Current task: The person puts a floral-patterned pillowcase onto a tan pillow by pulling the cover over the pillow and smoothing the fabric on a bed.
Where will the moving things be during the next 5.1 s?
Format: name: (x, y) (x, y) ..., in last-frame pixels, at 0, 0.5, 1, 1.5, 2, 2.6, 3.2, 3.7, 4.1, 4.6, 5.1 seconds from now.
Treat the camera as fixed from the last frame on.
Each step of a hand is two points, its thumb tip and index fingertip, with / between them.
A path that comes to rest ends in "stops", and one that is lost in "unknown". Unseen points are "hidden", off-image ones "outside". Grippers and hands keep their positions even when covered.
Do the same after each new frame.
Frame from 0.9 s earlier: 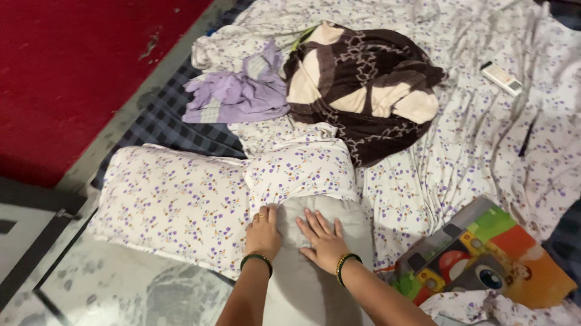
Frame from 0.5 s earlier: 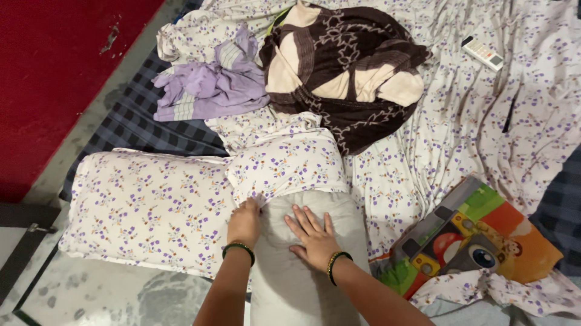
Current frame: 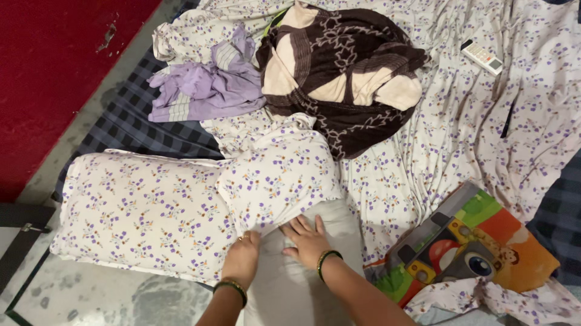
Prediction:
tan-grey pillow: (300, 263) (299, 249) (319, 234) (310, 232) (312, 244) (323, 269) (323, 277) (293, 286) (292, 278) (330, 242) (336, 259)
floral pillowcase: (280, 177) (278, 168) (306, 127) (310, 134) (303, 135) (304, 156) (290, 173) (260, 195) (257, 197) (301, 129) (305, 155)
left hand: (251, 246)/(253, 236) (253, 221)/(254, 201) (304, 163)/(305, 147) (312, 170)/(315, 157) (313, 168)/(313, 162) (336, 208)/(337, 204) (311, 254)/(310, 244) (255, 282)/(253, 264) (269, 299)/(230, 270) (291, 250)/(277, 231) (331, 234)/(317, 200)
right hand: (288, 252)/(286, 225) (333, 244)/(338, 240) (327, 245)/(340, 223) (308, 247)/(317, 202) (320, 234)/(314, 207) (314, 219)/(309, 204) (298, 223)/(298, 207) (325, 284)/(324, 257) (318, 256)/(325, 254) (341, 234)/(348, 215) (332, 262)/(347, 228)

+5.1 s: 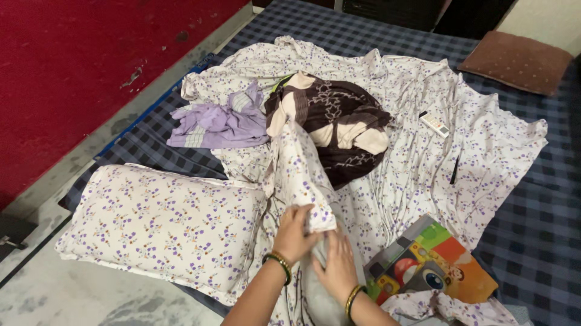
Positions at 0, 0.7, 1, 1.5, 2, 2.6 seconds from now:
tan-grey pillow: (320, 255) (321, 246) (345, 250) (351, 256) (336, 264) (302, 280)
floral pillowcase: (302, 174) (302, 165) (307, 184) (315, 203) (279, 224) (261, 219)
left hand: (317, 234)/(309, 207) (313, 214)/(312, 195) (326, 237)/(329, 228) (331, 282)/(338, 268) (299, 301)/(298, 293) (284, 311)/(265, 290)
right hand: (315, 259)/(330, 230) (329, 253)/(323, 226) (320, 256)/(320, 238) (308, 239)/(310, 226) (301, 284)/(297, 268) (340, 260)/(338, 270)

